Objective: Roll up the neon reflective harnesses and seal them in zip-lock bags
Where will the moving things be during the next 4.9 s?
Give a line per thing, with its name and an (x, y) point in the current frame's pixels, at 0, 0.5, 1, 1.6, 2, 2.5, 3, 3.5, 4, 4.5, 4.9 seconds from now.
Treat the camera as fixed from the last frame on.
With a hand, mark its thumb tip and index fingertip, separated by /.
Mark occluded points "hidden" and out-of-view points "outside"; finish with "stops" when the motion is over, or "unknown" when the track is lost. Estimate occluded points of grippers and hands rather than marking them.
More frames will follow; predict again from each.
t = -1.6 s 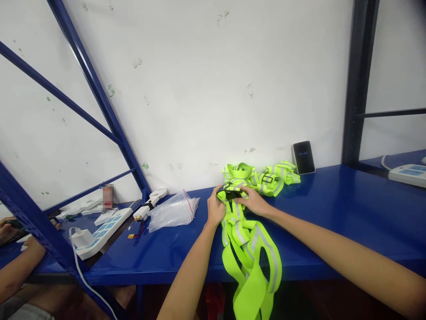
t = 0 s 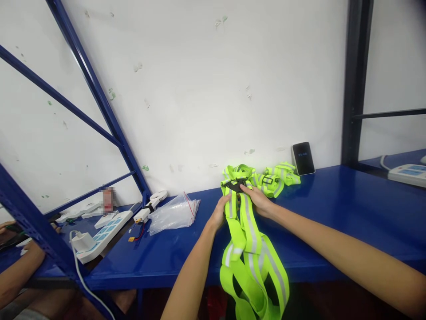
left hand: (230, 193)/(239, 194) (234, 198)/(229, 189) (230, 194)/(228, 189) (229, 194)/(229, 192) (225, 195)/(227, 197) (223, 196)/(225, 192) (225, 192)/(223, 188) (218, 191)/(218, 192) (226, 193)/(226, 191) (229, 193)/(231, 192) (234, 199)/(230, 189)
right hand: (239, 186)/(237, 188) (242, 182)/(238, 185) (240, 186)/(238, 188) (235, 201)/(231, 187) (236, 193)/(232, 186) (246, 186)/(241, 182) (241, 191)/(240, 191) (238, 190)/(237, 188) (235, 194)/(234, 197) (239, 193)/(240, 188) (240, 193)/(243, 186)

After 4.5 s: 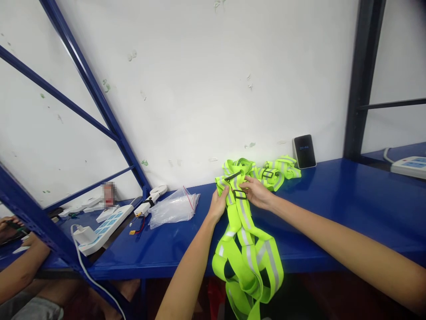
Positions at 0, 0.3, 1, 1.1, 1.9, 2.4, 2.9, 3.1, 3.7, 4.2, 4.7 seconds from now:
neon reflective harness: (244, 240) (249, 239) (242, 240) (241, 240) (240, 238) (242, 234) (243, 235) (245, 236) (251, 232) (256, 230) (253, 227)
left hand: (229, 187)/(230, 186) (233, 193)/(230, 183) (229, 190)/(224, 183) (228, 189)/(224, 182) (221, 185)/(227, 184) (230, 195)/(228, 183) (224, 188)/(228, 184) (228, 190)/(233, 188) (241, 199)/(244, 197) (235, 191)/(246, 196) (220, 182)/(243, 190)
right hand: (238, 187)/(240, 182) (240, 187)/(243, 180) (235, 189)/(234, 176) (237, 184)/(238, 174) (239, 189)/(234, 178) (240, 179)/(235, 185) (238, 182)/(230, 190) (236, 184)/(229, 190) (248, 173)/(244, 183) (247, 175)/(249, 185) (235, 193)/(233, 190)

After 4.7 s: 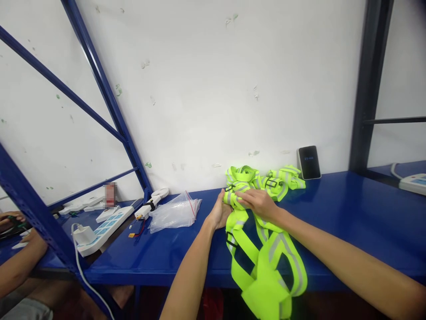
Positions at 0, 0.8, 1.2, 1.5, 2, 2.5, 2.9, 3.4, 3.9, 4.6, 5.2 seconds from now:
neon reflective harness: (256, 238) (239, 223) (237, 219) (238, 217) (240, 211) (243, 211) (244, 211) (244, 205) (241, 201) (237, 196) (234, 204)
left hand: (224, 190)/(247, 199) (232, 201)/(227, 186) (230, 202)/(227, 192) (230, 203)/(229, 191) (233, 194)/(228, 185) (244, 201)/(245, 196) (253, 212)/(243, 194) (249, 214)/(241, 193) (241, 199)/(238, 187) (240, 198)/(236, 197) (231, 201)/(232, 194)
right hand: (239, 202)/(236, 198) (239, 196)/(236, 196) (240, 193)/(237, 196) (242, 190)/(240, 192) (247, 192)/(247, 181) (248, 200)/(237, 181) (243, 200)/(239, 184) (246, 187)/(249, 176) (244, 193)/(241, 180) unknown

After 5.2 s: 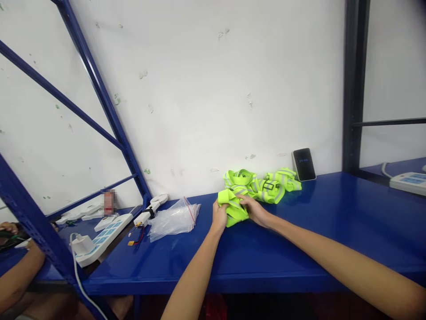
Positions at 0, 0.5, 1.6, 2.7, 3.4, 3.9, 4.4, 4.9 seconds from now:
neon reflective harness: (232, 207) (230, 208) (231, 209) (233, 215) (233, 218) (230, 220) (225, 215) (235, 198)
clear zip-lock bag: (174, 219) (174, 219) (174, 219) (174, 219) (174, 219) (174, 219) (178, 215) (210, 208)
right hand: (238, 205)/(231, 199) (234, 202)/(230, 198) (231, 203)/(229, 195) (233, 226)/(227, 222) (238, 231)/(222, 206) (233, 227)/(222, 210) (226, 221)/(220, 206) (236, 203)/(233, 189)

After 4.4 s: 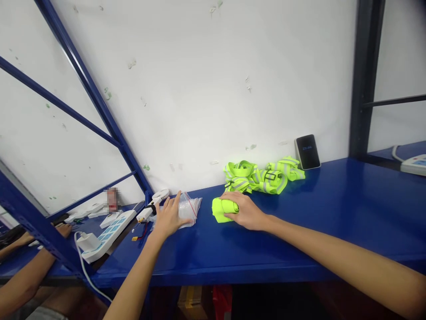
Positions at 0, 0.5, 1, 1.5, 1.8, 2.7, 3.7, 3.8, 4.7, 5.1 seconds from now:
neon reflective harness: (225, 209) (235, 191) (236, 198) (235, 203) (239, 204) (226, 202) (225, 203) (225, 203) (223, 207) (230, 210)
clear zip-lock bag: (178, 211) (208, 203) (217, 204) (219, 206) (225, 208) (220, 204) (221, 205) (221, 205) (223, 207) (227, 209)
left hand: (191, 217)/(181, 192) (224, 210)/(216, 185) (234, 216)/(226, 187) (238, 223)/(232, 189) (248, 217)/(243, 190) (236, 206)/(231, 186) (238, 207)/(233, 186) (238, 209)/(234, 187) (243, 201)/(237, 180) (234, 188)/(229, 190)
right hand: (226, 214)/(219, 200) (235, 196)/(232, 181) (236, 201)/(232, 188) (234, 203)/(230, 192) (241, 184)/(242, 192) (235, 205)/(227, 201) (231, 204)/(240, 211) (232, 204)/(240, 213) (237, 198)/(244, 205) (236, 203)/(243, 205)

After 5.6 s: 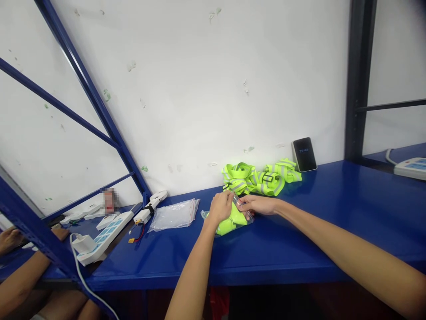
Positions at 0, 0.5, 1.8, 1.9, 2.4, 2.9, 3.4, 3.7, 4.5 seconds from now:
right hand: (237, 209)/(244, 212) (236, 203)/(239, 200) (233, 201)/(235, 203) (233, 200)/(235, 202) (233, 200)/(235, 203) (234, 200)/(235, 204) (234, 200)/(235, 203) (233, 199)/(236, 204) (233, 202)/(238, 208)

